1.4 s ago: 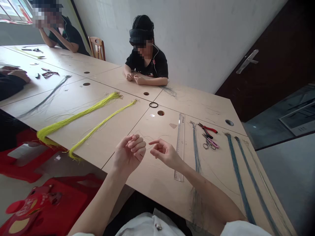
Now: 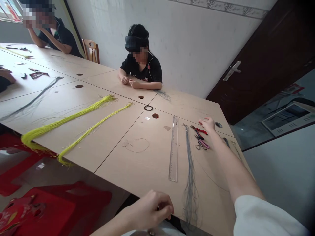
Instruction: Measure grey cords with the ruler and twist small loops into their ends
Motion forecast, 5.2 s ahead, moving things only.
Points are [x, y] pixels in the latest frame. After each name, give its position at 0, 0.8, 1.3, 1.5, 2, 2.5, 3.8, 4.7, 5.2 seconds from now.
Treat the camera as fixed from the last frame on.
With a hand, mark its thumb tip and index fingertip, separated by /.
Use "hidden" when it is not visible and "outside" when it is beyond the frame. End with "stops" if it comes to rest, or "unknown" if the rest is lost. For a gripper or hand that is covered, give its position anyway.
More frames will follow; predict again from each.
grey cord bundle: [190, 167] [190, 167] [190, 167] [197, 169] [194, 168] [190, 168] [183, 169] [182, 166] [182, 166]
single thin grey cord: [205, 167] [208, 175] hidden hidden hidden hidden hidden hidden hidden
left hand: [169, 210]/[174, 218] [173, 193]/[181, 191] [186, 223]/[197, 208] [187, 213]/[197, 206] [191, 152]/[192, 144] [192, 139]/[191, 132] [191, 133]/[192, 127] [188, 126]/[187, 121] [181, 154]/[182, 151]
right hand: [201, 117]/[201, 118] [202, 152]/[204, 154] [201, 189]/[202, 179] [194, 191]/[190, 179] [183, 185]/[186, 170] [182, 190]/[185, 174] [180, 168]/[185, 156] [200, 203]/[198, 188] [199, 202]/[194, 199]

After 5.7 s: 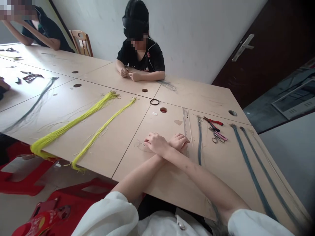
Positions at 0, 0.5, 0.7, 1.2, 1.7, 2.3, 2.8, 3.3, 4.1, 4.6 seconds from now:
grey cord bundle: [200, 159] [200, 159] [200, 159] [200, 159] [200, 159] [200, 159] [200, 159] [200, 159] [200, 159] [198, 168]
single thin grey cord: [142, 145] [140, 146] [141, 147] [140, 149] [173, 129] [223, 132] [220, 140] [205, 144] hidden hidden
right hand: [145, 143]/[147, 141] [143, 145]/[145, 143] [144, 143]/[146, 142] [141, 147]/[143, 145] [172, 130]/[174, 131] [256, 125]/[257, 127] [242, 114]/[246, 114] [200, 117]/[200, 115] [205, 165]/[202, 151] [206, 187]/[204, 166]

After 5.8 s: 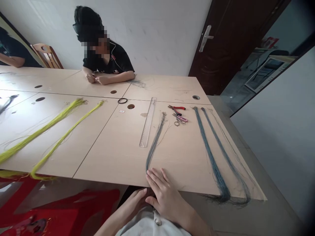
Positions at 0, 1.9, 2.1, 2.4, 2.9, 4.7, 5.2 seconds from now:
grey cord bundle: [150, 159] [125, 156] [111, 148] [87, 143] [81, 144] [70, 134] [81, 143]
left hand: [148, 188]/[154, 193] [107, 186]/[108, 203] [89, 180]/[96, 194] [62, 177]/[76, 184] [45, 183]/[52, 180] [62, 136]/[68, 141] [73, 149]/[75, 156]
right hand: [146, 200]/[145, 176] [140, 106]/[137, 109] [123, 95]/[121, 98] [102, 85]/[101, 89] [91, 95]/[90, 98] [89, 90]/[88, 93] [99, 109]/[100, 112]

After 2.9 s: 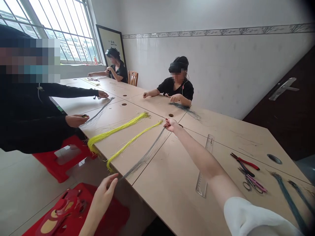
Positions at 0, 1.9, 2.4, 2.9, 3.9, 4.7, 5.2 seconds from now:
grey cord bundle: [147, 153] [142, 141] [142, 151] [145, 151] [146, 152] [147, 152] hidden
left hand: [120, 177]/[120, 175] [140, 141]/[141, 147] [138, 153]/[137, 161] [136, 160]/[131, 166] [168, 141]/[161, 135] [169, 142]/[160, 135] unknown
right hand: [166, 115]/[163, 117] [165, 112]/[163, 113] [163, 127]/[161, 129] unknown

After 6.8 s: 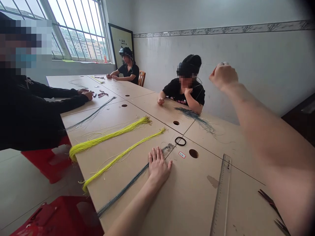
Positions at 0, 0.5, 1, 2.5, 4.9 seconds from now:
single thin grey cord: hidden hidden hidden [194, 203] outside
left hand: [171, 161]/[162, 149] [170, 160]/[162, 150] [171, 157]/[165, 145] [175, 165]/[170, 154] [176, 155]/[176, 156]

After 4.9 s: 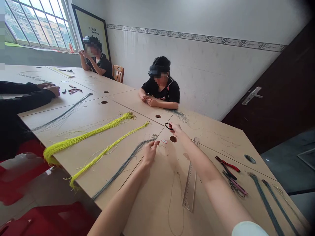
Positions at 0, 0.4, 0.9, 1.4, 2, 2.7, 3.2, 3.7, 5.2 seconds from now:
single thin grey cord: [171, 197] [171, 197] [171, 197] [171, 197] [171, 197] [171, 197] [170, 200] [176, 182] [226, 234]
left hand: [159, 141]/[159, 142] [157, 139]/[159, 141] [160, 142]/[160, 144] [162, 143]/[161, 148] [160, 142]/[159, 139] [153, 148]/[147, 141] [155, 145]/[152, 138] [179, 207]/[185, 204] outside
right hand: [165, 123]/[164, 124] [157, 134]/[157, 135] [160, 142]/[161, 141] [161, 146]/[162, 144] [159, 146]/[159, 144] [161, 151]/[161, 148] [177, 171]/[177, 169] outside/[171, 225] [231, 202]/[229, 201]

